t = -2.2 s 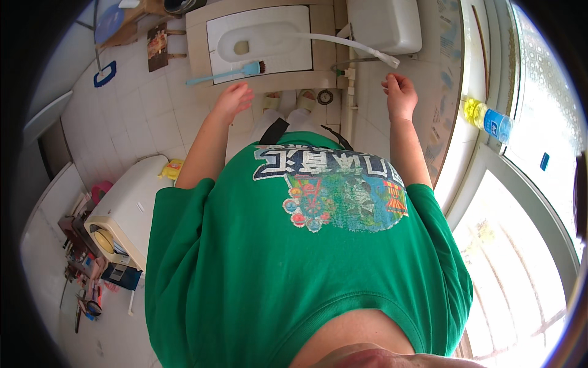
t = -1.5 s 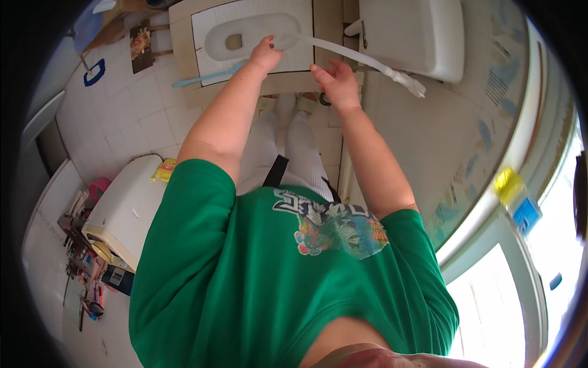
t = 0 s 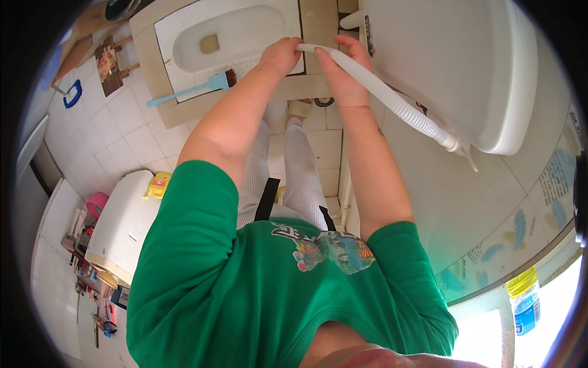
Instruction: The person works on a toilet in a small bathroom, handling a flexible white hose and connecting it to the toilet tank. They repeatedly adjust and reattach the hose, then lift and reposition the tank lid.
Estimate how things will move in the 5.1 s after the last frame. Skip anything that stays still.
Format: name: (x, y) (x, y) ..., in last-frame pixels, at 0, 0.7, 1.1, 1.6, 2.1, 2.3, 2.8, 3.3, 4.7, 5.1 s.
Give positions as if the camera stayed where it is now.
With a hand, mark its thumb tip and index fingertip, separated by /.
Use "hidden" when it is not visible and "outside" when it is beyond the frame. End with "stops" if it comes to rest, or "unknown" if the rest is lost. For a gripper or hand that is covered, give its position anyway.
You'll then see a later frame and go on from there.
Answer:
flexible white hose: (375, 86) (381, 94) (380, 86) (380, 85) (368, 84) (360, 77) (365, 68) (370, 85) (357, 82) (359, 79)
left hand: (297, 51)/(299, 45) (308, 53)/(310, 48) (296, 58)/(298, 54) (302, 50)/(301, 46) (297, 49)/(287, 28) (290, 51)/(266, 31) (266, 105)/(261, 96) (250, 66)/(263, 71) (254, 35)/(261, 36) (285, 53)/(290, 54)
right hand: (321, 52)/(336, 44) (327, 53)/(339, 46) (333, 58)/(358, 43) (351, 62)/(368, 50) (328, 75)/(358, 55) (332, 75)/(356, 56) (276, 89)/(280, 77) (289, 62)/(290, 56) (287, 69)/(287, 60) (301, 121)/(303, 102)

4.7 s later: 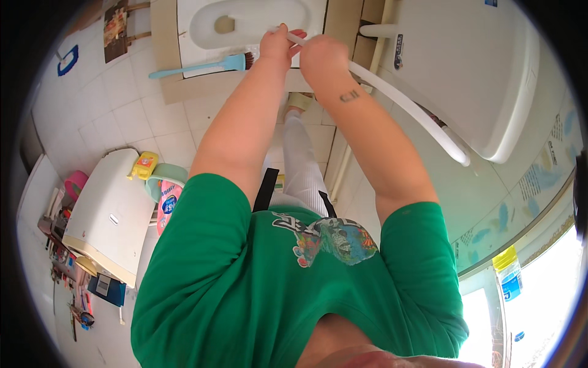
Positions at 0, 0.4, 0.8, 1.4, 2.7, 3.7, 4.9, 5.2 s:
flexible white hose: (384, 88) (391, 86) (397, 89) (399, 87) (418, 102) (407, 91) (395, 75) (400, 81)
left hand: (288, 24)/(292, 27) (313, 48)/(314, 49) (341, 73)/(325, 42) (350, 57)/(344, 40) (360, 67)/(355, 47) (270, 110)/(265, 94) (437, 115)/(435, 98) (432, 105)/(431, 94)
right hand: (319, 63)/(319, 55) (334, 113)/(340, 96) (376, 127)/(383, 116) (380, 107)/(389, 92) (433, 159)/(462, 156) (454, 139)/(465, 125) (451, 123)/(448, 116) (448, 122)/(444, 113)

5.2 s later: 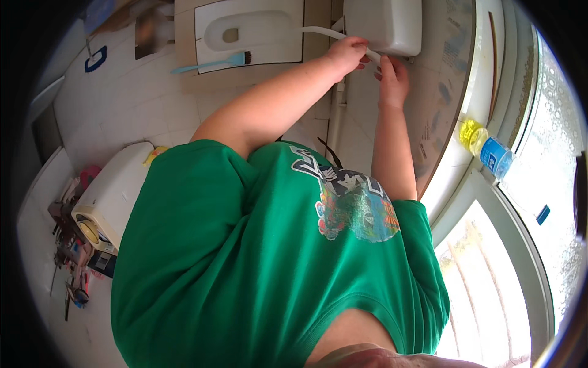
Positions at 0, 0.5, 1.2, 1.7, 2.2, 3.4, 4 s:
left hand: (366, 46)/(367, 43) (369, 51)/(368, 46) (369, 52)/(367, 46) (369, 51)/(368, 45) (369, 49)/(367, 44) (371, 45)/(368, 41) (344, 69)/(338, 51)
right hand: (384, 57)/(387, 58) (378, 68)/(387, 60) (372, 78)/(389, 59) (372, 77)/(390, 59) (370, 76)/(390, 58) (383, 55)/(390, 57) (382, 82)/(386, 81)

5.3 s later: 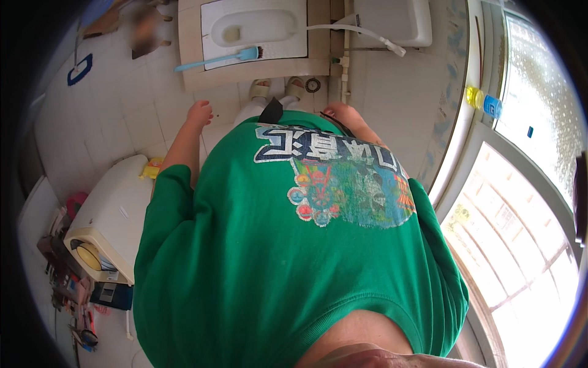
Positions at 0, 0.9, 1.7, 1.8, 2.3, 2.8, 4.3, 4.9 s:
left hand: (209, 108)/(209, 102) (228, 132)/(227, 124) (221, 135)/(220, 126) (214, 137)/(213, 129) (214, 130)/(214, 122) (208, 136)/(208, 128) (215, 121)/(216, 113) (233, 96)/(233, 88)
right hand: (323, 115)/(326, 112) (321, 149)/(318, 143) (320, 150)/(318, 144) (319, 149)/(318, 145) (319, 153)/(318, 149) (315, 156)/(313, 151) (314, 158)/(314, 154) (390, 114)/(386, 112)

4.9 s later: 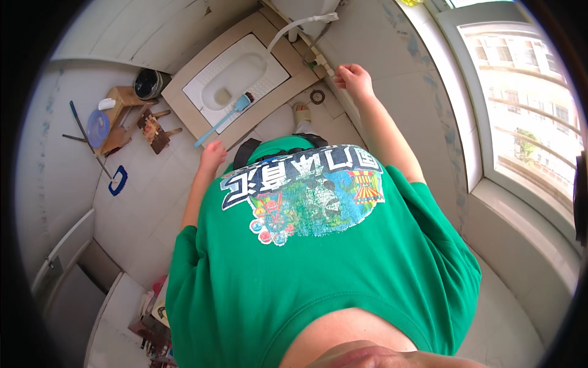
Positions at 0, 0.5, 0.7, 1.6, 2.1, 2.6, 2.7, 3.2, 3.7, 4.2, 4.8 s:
flexible white hose: (294, 24) (294, 24) (284, 41) (292, 50) (294, 45) (283, 55) (283, 55) (296, 51) (294, 52) (307, 47) (304, 49)
left hand: (223, 146)/(222, 141) (256, 78)/(253, 67) (271, 62)/(266, 45) (282, 63)/(280, 57) (288, 55)/(285, 49) (279, 64)/(274, 60) (277, 64)/(273, 60) (288, 62)/(285, 57) (289, 62)/(290, 58) (302, 56)/(302, 51) (302, 56)/(299, 51)
right hand: (339, 68)/(337, 70) (312, 56)/(314, 55) (306, 55)/(305, 51) (309, 74)/(313, 65) (313, 55)/(311, 53) (312, 70)/(314, 67) (309, 69)/(314, 63) (308, 63)/(310, 57) (312, 62)/(311, 59) (323, 55)/(320, 58) (335, 59)/(330, 60)

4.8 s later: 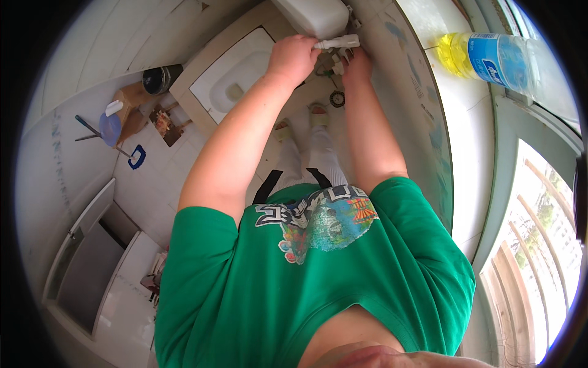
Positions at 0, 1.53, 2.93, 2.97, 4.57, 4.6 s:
flexible white hose: (320, 44) (313, 31) (313, 31) (313, 31) (252, 37) (251, 39)
left hand: (317, 51)/(314, 42) (277, 172)/(273, 165) (268, 339)/(282, 319) (267, 338)/(281, 320) (282, 35)/(278, 33) (282, 36)/(278, 32)
right hand: (356, 44)/(351, 43) (336, 67)/(336, 61) (339, 111)/(337, 106) (339, 111)/(337, 106) (316, 12)/(313, 21) (316, 13)/(312, 21)

